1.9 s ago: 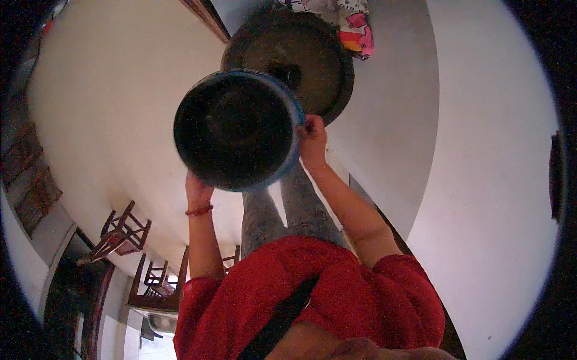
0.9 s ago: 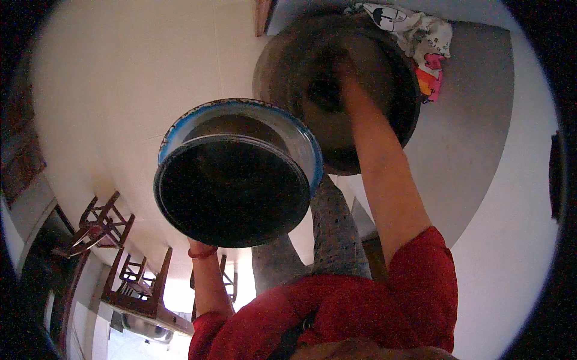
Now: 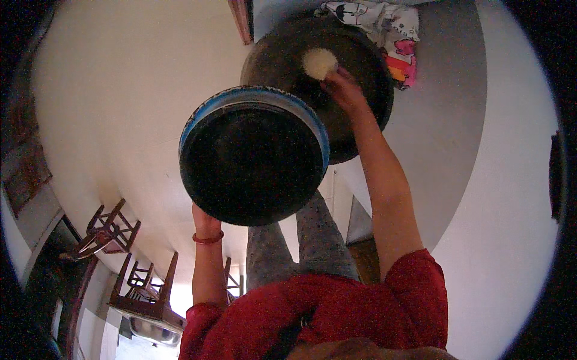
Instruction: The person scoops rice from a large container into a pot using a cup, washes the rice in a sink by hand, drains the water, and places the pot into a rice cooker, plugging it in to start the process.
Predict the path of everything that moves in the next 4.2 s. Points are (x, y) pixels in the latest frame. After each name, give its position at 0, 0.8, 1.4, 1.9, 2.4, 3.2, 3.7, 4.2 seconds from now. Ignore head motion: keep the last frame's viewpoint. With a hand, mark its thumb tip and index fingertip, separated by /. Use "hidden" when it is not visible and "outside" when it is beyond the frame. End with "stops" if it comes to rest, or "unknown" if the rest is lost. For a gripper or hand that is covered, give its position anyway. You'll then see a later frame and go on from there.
black rice cooker inner pot: (252, 163) (254, 141) (259, 152) (253, 158) (250, 149) (257, 144) (257, 155) (254, 153)
clear plastic measuring cup: (320, 66) (284, 144) hidden hidden (325, 65) (323, 95) (306, 78) (299, 71)
left hand: (200, 187)/(206, 176) (213, 179)/(216, 168) (210, 181)/(215, 174) (198, 187)/(204, 177) (201, 181)/(208, 171) (212, 182)/(213, 172) (202, 181)/(207, 174) (207, 182)/(208, 176)
right hand: (329, 73)/(327, 65) (301, 166)/(290, 153) (317, 69)/(327, 55) (281, 79)/(282, 71) (334, 76)/(335, 67) (324, 117)/(347, 89) (300, 74)/(304, 62) (303, 76)/(300, 70)

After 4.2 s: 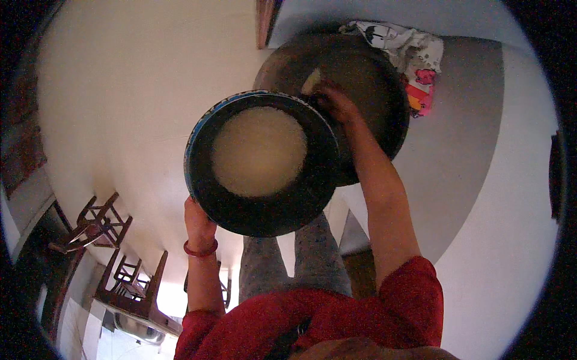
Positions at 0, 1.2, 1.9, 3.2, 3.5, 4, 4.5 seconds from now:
black rice cooker inner pot: (263, 165) (268, 159) (264, 165) (270, 144) (271, 141) (311, 153) (395, 194)
white enamel basin with blue rim: (260, 158) (262, 162) (259, 157) (262, 159) (264, 156) (296, 130) (316, 104)
clear plastic measuring cup: (315, 84) (357, 87) hidden (345, 127) hidden hidden hidden
left hand: (212, 191)/(213, 184) (214, 192)/(215, 181) (203, 189)/(208, 180) (213, 187)/(218, 176) (214, 185)/(216, 172) (233, 153)/(240, 140) (270, 117)/(266, 106)
right hand: (319, 90)/(316, 83) (348, 109)/(373, 85) (295, 93)/(296, 85) (340, 158)/(362, 136) (340, 137)/(351, 117) (345, 201)/(346, 187) (393, 239)/(392, 229)

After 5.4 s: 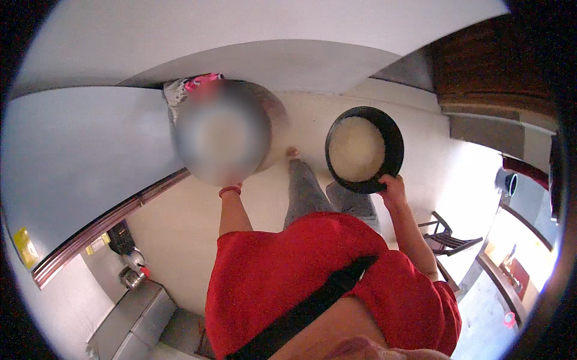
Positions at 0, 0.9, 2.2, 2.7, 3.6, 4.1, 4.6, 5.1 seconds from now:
black rice cooker inner pot: (364, 149) (458, 182) (511, 212) (528, 203) (541, 134) (533, 105) (528, 94) (524, 86)
left hand: (228, 166)/(230, 164) (379, 132)/(373, 128) (515, 200)/(512, 197) (530, 194)/(527, 186) (541, 143)/(538, 137) (535, 117)/(529, 112) (531, 106)/(525, 100) (528, 100)/(522, 95)
right hand: (382, 177)/(380, 173) (449, 207)/(449, 203) (505, 222)/(505, 219) (525, 214)/(524, 211) (544, 139)/(542, 138) unknown

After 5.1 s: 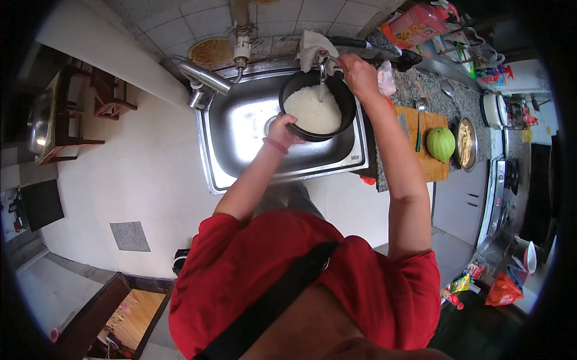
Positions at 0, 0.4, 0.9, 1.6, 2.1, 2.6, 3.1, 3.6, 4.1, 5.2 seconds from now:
black rice cooker inner pot: (316, 104) (320, 105) (320, 103) (319, 104) (319, 108) (317, 109) (313, 108) (309, 106) (307, 108) (300, 132)
left hand: (292, 120)/(295, 111) (297, 121)/(301, 114) (297, 122)/(298, 110) (296, 122)/(301, 114) (296, 127)/(298, 113) (293, 129)/(288, 115) (291, 128)/(288, 114) (288, 126)/(286, 113) (287, 129)/(282, 116) (282, 158)/(275, 140)
right hand: (344, 64)/(341, 62) (339, 62)/(339, 58) (341, 61)/(340, 58) (340, 58)/(340, 56) (339, 56)/(340, 52) (341, 55)/(339, 52) (339, 60)/(340, 59) (336, 63)/(338, 61) (335, 62)/(337, 60) (311, 126)/(304, 110)

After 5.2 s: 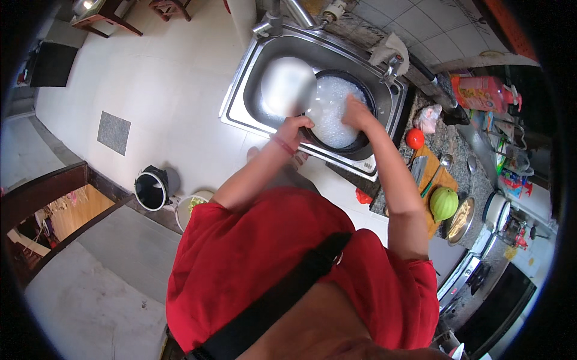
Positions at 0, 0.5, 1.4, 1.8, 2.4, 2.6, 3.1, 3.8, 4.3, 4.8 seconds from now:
black rice cooker inner pot: (336, 112) (292, 121) (286, 126) stops
left hand: (307, 124)/(308, 106) (261, 141)/(257, 117) (257, 151)/(250, 123) stops
right hand: (346, 116)/(346, 99) (262, 149)/(260, 134) (274, 125)/(284, 118) (261, 131)/(256, 140) (299, 123)/(302, 120) (288, 132)/(290, 126) (281, 155)/(281, 152) (269, 148)/(269, 144) (286, 143)/(288, 130) (260, 130)/(261, 125)

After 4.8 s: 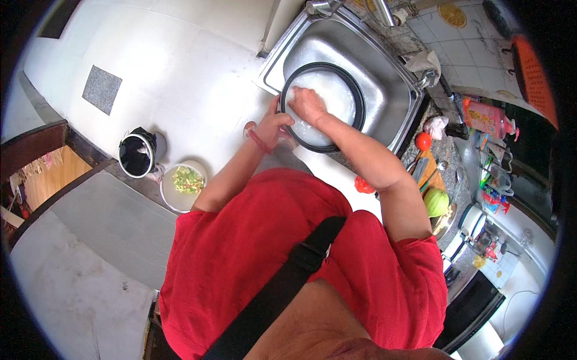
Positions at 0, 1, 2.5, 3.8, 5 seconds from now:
black rice cooker inner pot: (322, 107) (324, 103) (320, 104) (339, 100) (348, 96)
left hand: (290, 120)/(282, 96) (293, 117)/(283, 96) (289, 117)/(286, 93) (312, 103)/(311, 92) (340, 84)/(330, 79)
right hand: (293, 103)/(292, 98) (293, 108)/(295, 105) (315, 119)/(317, 116) (344, 101)/(340, 101) (364, 117)/(360, 118)

